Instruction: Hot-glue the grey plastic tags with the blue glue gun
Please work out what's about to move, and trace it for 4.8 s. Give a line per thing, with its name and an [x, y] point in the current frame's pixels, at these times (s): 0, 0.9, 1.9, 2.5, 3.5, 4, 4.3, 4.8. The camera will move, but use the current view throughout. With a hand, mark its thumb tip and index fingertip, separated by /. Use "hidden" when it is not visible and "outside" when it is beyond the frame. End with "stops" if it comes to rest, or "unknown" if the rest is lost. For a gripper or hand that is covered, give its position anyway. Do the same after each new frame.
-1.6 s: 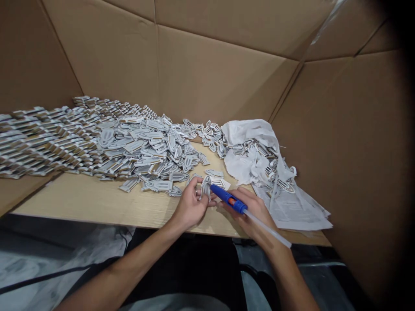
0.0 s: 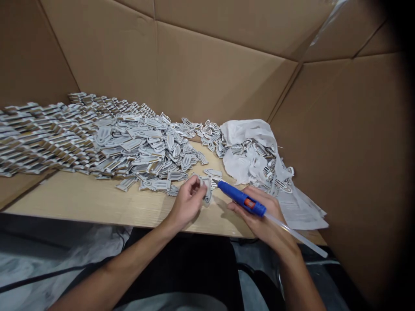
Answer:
blue hot glue gun: [242, 199] [236, 201] [223, 204] [261, 187] [219, 193] [238, 186] [236, 187] [232, 188]
grey plastic tag: [206, 189] [205, 187] [201, 185] [189, 168] hidden hidden hidden hidden
grey plastic tag: [215, 183] [215, 183] [215, 183] [215, 183] [202, 180] [209, 187] [209, 191] [211, 191]
left hand: [209, 184]/[201, 192] [208, 190]/[201, 196] [207, 187]/[201, 194] [191, 168]/[191, 175] [196, 181]/[197, 184] [214, 186]/[210, 189] [219, 197]/[215, 192] [219, 204]/[217, 196]
right hand: [227, 203]/[238, 208] [223, 207]/[237, 212] [219, 209]/[224, 212] [245, 187]/[253, 194] [221, 203]/[220, 200] [226, 191]/[227, 187] [224, 188]/[224, 189] [216, 190]/[219, 191]

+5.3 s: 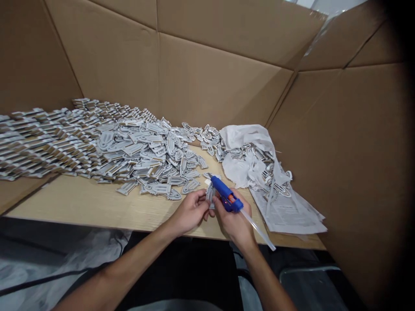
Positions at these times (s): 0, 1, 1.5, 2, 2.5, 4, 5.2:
blue hot glue gun: [232, 194] [233, 197] [234, 196] [238, 195] [237, 196] [226, 204] [237, 206]
grey plastic tag: [211, 196] [197, 189] [197, 188] [197, 187] [198, 189] [202, 189] [204, 192]
left hand: [217, 201]/[214, 203] [204, 187]/[205, 189] [205, 187]/[203, 190] [207, 188]/[202, 191] [207, 185]/[201, 190] [211, 197]/[213, 186] [208, 186]/[205, 186]

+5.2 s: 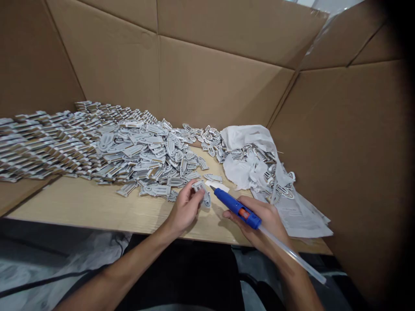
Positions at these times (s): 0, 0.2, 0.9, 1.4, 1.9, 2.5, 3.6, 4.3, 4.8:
blue hot glue gun: [237, 208] [234, 211] [233, 213] [229, 216] [225, 213] [274, 191] [241, 186] [248, 185] [230, 190]
grey plastic tag: [203, 194] [202, 199] [202, 198] [201, 195] [195, 184] [190, 173] hidden hidden hidden
grey plastic tag: [213, 178] [213, 178] [213, 178] [213, 178] [213, 178] [213, 178] [199, 182] [193, 194] [196, 196]
left hand: [207, 188]/[205, 187] [207, 191]/[207, 194] [206, 193]/[209, 198] [206, 192]/[207, 198] unknown
right hand: [225, 213]/[236, 218] [222, 216]/[235, 221] [220, 218]/[235, 224] [219, 219]/[231, 224] [225, 213]/[229, 219] [256, 190]/[260, 197] [237, 193]/[241, 191] [236, 190]/[238, 190] [218, 193]/[220, 200]

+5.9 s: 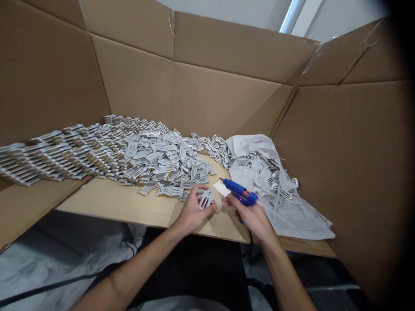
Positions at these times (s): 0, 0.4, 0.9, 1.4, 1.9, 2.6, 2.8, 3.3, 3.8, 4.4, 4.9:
blue hot glue gun: [241, 193] [240, 193] [247, 193] [243, 195] [239, 196] [235, 197] [230, 198] [232, 199] [229, 201] [227, 203] [227, 206]
grey plastic tag: [206, 199] [206, 198] [205, 197] [206, 198] [216, 200] [215, 201] [215, 200] [206, 195] stops
left hand: [220, 205]/[208, 190] [221, 203]/[209, 191] [220, 204]/[208, 191] [220, 204]/[209, 193] [224, 214]/[221, 196] [223, 211]/[224, 200] [223, 208]/[223, 200] [212, 190]/[208, 193] [216, 199]/[210, 189] [217, 200]/[209, 191] [219, 200]/[211, 193]
right hand: [231, 194]/[230, 196] [226, 196]/[230, 198] [229, 201]/[233, 203] [225, 200]/[228, 198] [222, 200]/[228, 198] [222, 207]/[225, 202] [221, 205]/[226, 201] [225, 204]/[227, 208] unknown

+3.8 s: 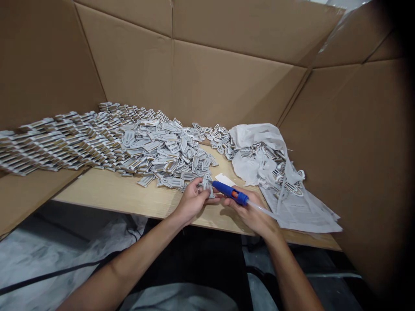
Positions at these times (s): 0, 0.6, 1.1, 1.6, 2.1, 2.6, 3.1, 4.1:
blue hot glue gun: [232, 193] [228, 195] [229, 198] [218, 196] [243, 195] [235, 199] [234, 200] [232, 202]
left hand: [217, 190]/[211, 181] [218, 192]/[210, 182] [220, 191]/[212, 184] [217, 186]/[206, 180] [214, 184]/[208, 191] [213, 186]/[206, 193] stops

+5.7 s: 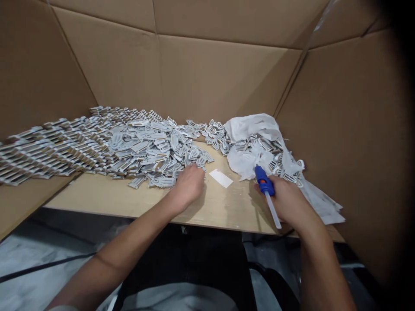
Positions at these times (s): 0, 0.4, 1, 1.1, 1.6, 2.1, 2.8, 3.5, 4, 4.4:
blue hot glue gun: [264, 181] [275, 181] [275, 181] [276, 181] [291, 179] [280, 176] [308, 180] [335, 182] [319, 176] [299, 186]
bunch of grey plastic tags: hidden hidden hidden hidden hidden hidden [281, 174] [281, 168] [277, 151] [225, 182]
spare translucent glue stick: hidden hidden hidden hidden hidden hidden hidden [309, 216] [338, 243] [338, 243]
left hand: [201, 183]/[201, 187] [195, 182]/[197, 188] [196, 178]/[200, 180] [196, 176]/[201, 178] [215, 161]/[213, 162] [219, 161]/[214, 162] [270, 179]/[268, 177] [281, 180]/[282, 174] [270, 156]/[276, 149] [215, 186]/[227, 181]
right hand: [259, 186]/[262, 190] [268, 186]/[272, 190] [268, 187]/[272, 191] [269, 186]/[274, 191] [281, 182]/[285, 184] [281, 183]/[281, 179] [300, 188]/[304, 187] [317, 187]/[320, 190] [302, 184]/[305, 184] [292, 197]/[295, 197]

